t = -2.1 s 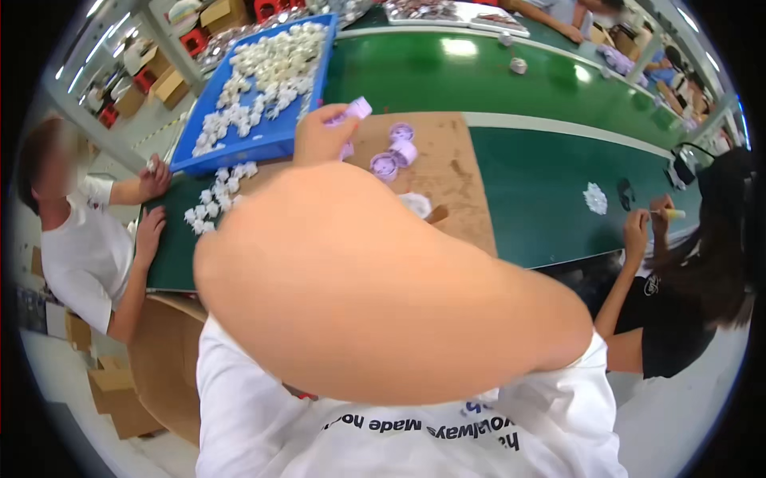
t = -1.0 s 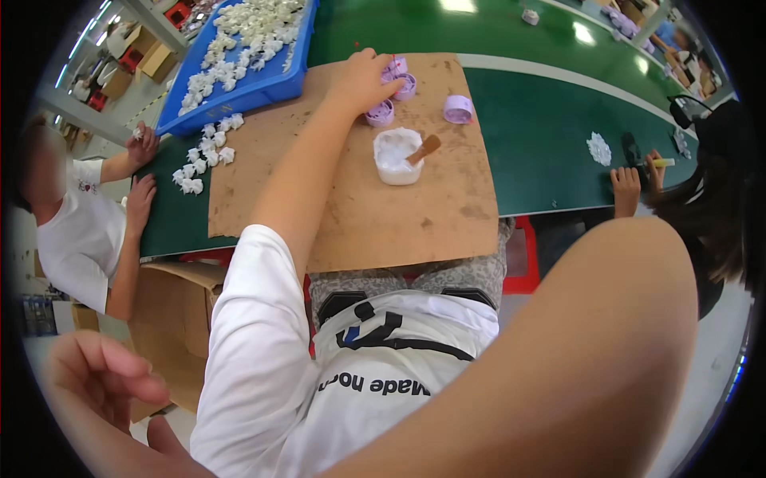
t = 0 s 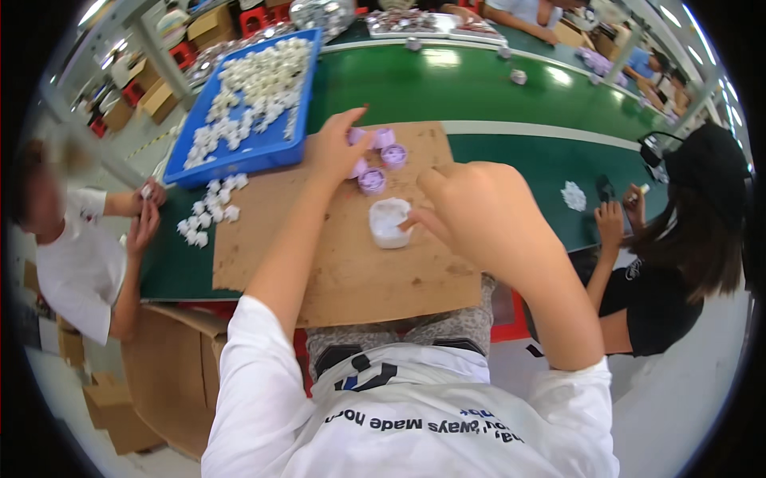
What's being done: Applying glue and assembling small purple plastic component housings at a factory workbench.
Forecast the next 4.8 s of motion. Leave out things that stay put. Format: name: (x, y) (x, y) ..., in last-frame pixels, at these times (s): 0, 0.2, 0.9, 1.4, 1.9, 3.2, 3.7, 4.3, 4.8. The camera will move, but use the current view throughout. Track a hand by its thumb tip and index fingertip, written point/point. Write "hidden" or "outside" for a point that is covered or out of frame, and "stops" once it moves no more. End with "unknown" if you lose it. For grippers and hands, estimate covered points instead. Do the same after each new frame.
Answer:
purple plastic motor housing: (472, 178) (472, 178) (474, 175) (420, 251) (359, 265) (373, 258) (377, 260) (385, 262) (385, 268)
purple plastic motor housing: (358, 137) (348, 125) (359, 201) stops
wooden glue spatula: (407, 223) (407, 223) (407, 223) (407, 223) (418, 224) (428, 244) (433, 228) (443, 253) (443, 272)
left hand: (372, 136)/(364, 112) (351, 121)/(343, 108) (360, 214)/(351, 209) (395, 308)/(367, 223) (381, 294)/(367, 260) (403, 285)/(381, 249) (403, 285)/(387, 252) (411, 286)/(395, 252) (412, 298)/(398, 251)
right hand: (429, 217)/(448, 205) (461, 168)/(471, 150) (484, 179)/(481, 186) (412, 297)/(430, 253) (431, 222)/(450, 216) (467, 234)/(456, 230) (457, 245)/(459, 233) (457, 277)/(461, 262) (475, 259)/(470, 266)

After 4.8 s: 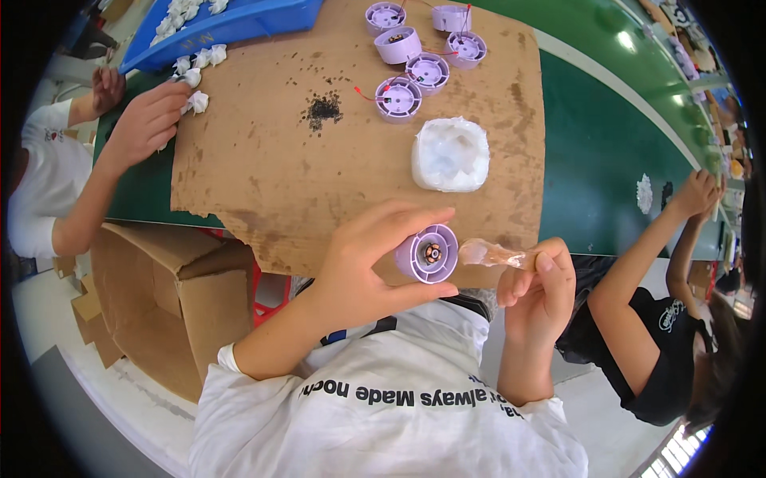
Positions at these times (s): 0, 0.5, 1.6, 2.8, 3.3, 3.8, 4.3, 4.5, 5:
purple plastic motor housing: (429, 253) (428, 260) (420, 262) (386, 253) (224, 265) (257, 276) (308, 281) (299, 274) (314, 294)
wooden glue spatula: (500, 256) (482, 262) (473, 280) (489, 182) stops
small white fan impeller: hidden hidden hidden hidden (204, 105) (258, 245) (320, 268) (312, 259) (333, 288)
left hand: (449, 289)/(451, 214) (445, 296)/(448, 217) (446, 299)/(441, 221) (417, 282)/(391, 210) (264, 275)/(220, 234) (312, 294)/(255, 238) (366, 302)/(315, 237) (354, 293)/(310, 229) (370, 322)/(333, 248)
right hand: (547, 254)/(538, 261) (531, 254)/(525, 261) (517, 302)/(518, 291) (503, 143)/(519, 109) (211, 109)/(205, 88) (274, 254)/(279, 225) (326, 235)/(350, 256) (328, 257)/(339, 254) (357, 302)/(351, 275)

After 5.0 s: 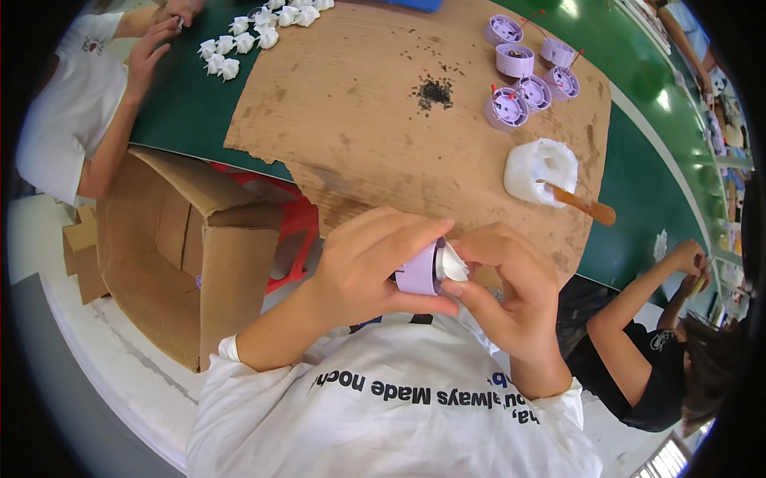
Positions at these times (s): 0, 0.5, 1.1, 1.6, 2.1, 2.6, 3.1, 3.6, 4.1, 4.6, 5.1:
purple plastic motor housing: (420, 268) (484, 305) (616, 214) (635, 207) hidden hidden hidden hidden hidden hidden hidden
purple plastic motor housing: (506, 109) (506, 109) (501, 117) (478, 186) (486, 203) (505, 232) (509, 247) (506, 251) (503, 246) (498, 245) (512, 247)
wooden glue spatula: (579, 203) (579, 203) (579, 203) (579, 203) (594, 202) (581, 291) (571, 302) (538, 263) (552, 262) (551, 252) (601, 197)
small white fan impeller: (451, 264) (508, 320) (621, 213) (640, 207) hidden hidden hidden hidden hidden hidden hidden
left hand: (449, 305)/(451, 226) (473, 328)/(506, 283) (503, 134)/(510, 65) (484, 210)/(476, 160) (489, 242)/(486, 166) (497, 266)/(524, 194) (490, 274)/(532, 215) (488, 272)/(526, 225) (482, 270)/(524, 218) (482, 269)/(517, 212) (511, 276)/(525, 211)
right hand: (449, 284)/(459, 256) (456, 360)/(486, 280) (604, 215)/(627, 210) (595, 223)/(608, 213) (622, 229)/(628, 224) (620, 293)/(621, 283) (610, 306)/(612, 293) (576, 261)/(577, 255) (585, 262)/(587, 259) (594, 257)/(597, 255) (633, 216)/(635, 214)

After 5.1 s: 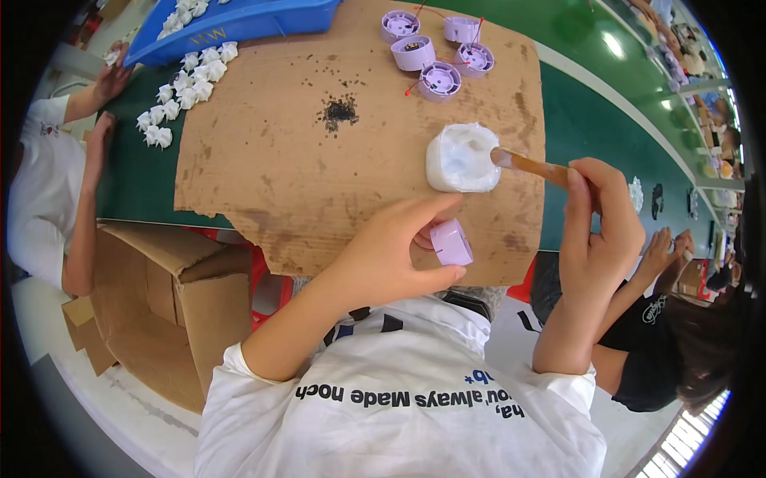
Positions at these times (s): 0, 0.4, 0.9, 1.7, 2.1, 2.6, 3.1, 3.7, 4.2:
purple plastic motor housing: (451, 244) (449, 246) (262, 264) (234, 260) (330, 249) (346, 264) (470, 311) (582, 182) (602, 174)
purple plastic motor housing: (412, 54) (412, 54) (412, 54) (412, 54) (412, 54) (412, 54) (412, 54) (411, 48) (342, 162)
wooden glue spatula: (534, 167) (511, 174) stops
small white fan impeller: hidden hidden hidden (235, 166) (370, 229) (383, 255) (495, 303) (583, 180) hidden
left hand: (456, 273)/(458, 203) (457, 275)/(458, 197) (295, 281)/(269, 220) (267, 276)/(229, 220) (357, 270)/(331, 202) (369, 287)/(354, 217) (446, 327)/(481, 279) (433, 58)/(397, 22) (368, 176)/(339, 129)
right hand: (577, 178)/(577, 175) (545, 165)/(548, 150) (213, 112)/(208, 88) (239, 175)/(238, 152) (378, 242)/(374, 219) (381, 267)/(385, 245) (425, 342)/(483, 246) (577, 180)/(607, 167) (528, 173)/(536, 164)

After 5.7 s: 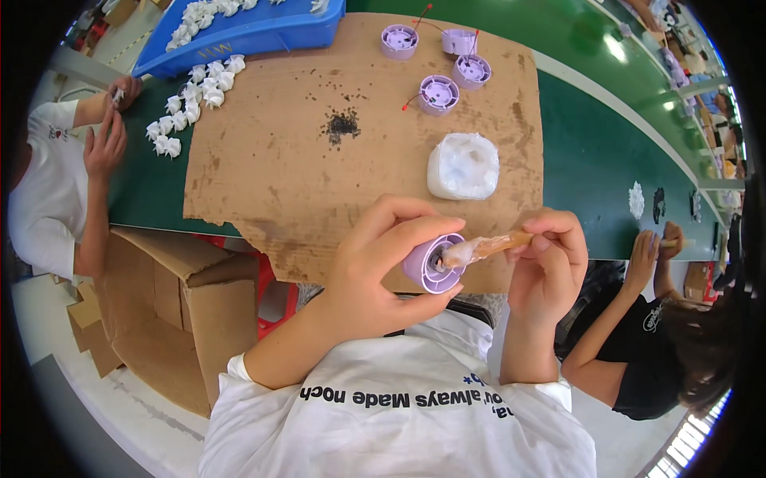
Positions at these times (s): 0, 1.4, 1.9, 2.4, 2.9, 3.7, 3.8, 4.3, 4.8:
purple plastic motor housing: (434, 262) (449, 251) (398, 266) (291, 290) (215, 268) (272, 242) (321, 258) (403, 276) (404, 293)
wooden glue spatula: (487, 246) (515, 172) (512, 174) stops
small white fan impeller: hidden hidden hidden hidden hidden hidden (354, 298) (432, 261) (426, 291)
left hand: (447, 282)/(457, 227) (464, 278)/(460, 212) (420, 295)/(410, 236) (323, 308)/(298, 264) (250, 274)/(211, 241) (299, 261)/(259, 208) (348, 280)/(318, 222) (414, 280)/(428, 235) (417, 304)/(430, 250)
right hand: (538, 240)/(530, 224) (558, 187)/(553, 167) (465, 165)/(468, 93) (242, 91)/(247, 65) (239, 121)/(238, 109) (315, 354)/(308, 328) (359, 314)/(358, 282) (433, 273)/(437, 253) (423, 300)/(434, 275)

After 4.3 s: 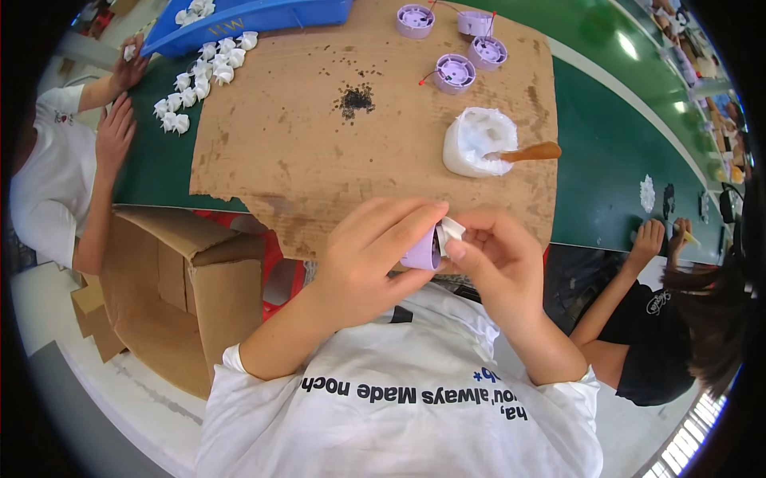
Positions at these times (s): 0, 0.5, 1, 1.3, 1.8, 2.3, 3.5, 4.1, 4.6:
purple plastic motor housing: (420, 249) (422, 266) (561, 251) (609, 173) (626, 190) (626, 190) hidden hidden hidden
small white fan impeller: (450, 234) (443, 264) (576, 261) (612, 171) (627, 185) hidden hidden hidden hidden
left hand: (427, 256)/(445, 209) (430, 281)/(447, 224) (451, 299)/(460, 229) (399, 260)/(396, 209) (447, 252)/(503, 276) (467, 322)/(541, 320) (437, 228)/(550, 265) (401, 225)/(548, 263) (281, 225)/(220, 177)
right hand: (448, 249)/(453, 228) (437, 276)/(450, 250) (531, 261)/(563, 225) (597, 168)/(619, 173) (325, 395)/(331, 382) (290, 467)/(291, 448) (317, 426)/(317, 423) (354, 469)/(350, 443) (513, 215)/(517, 212)

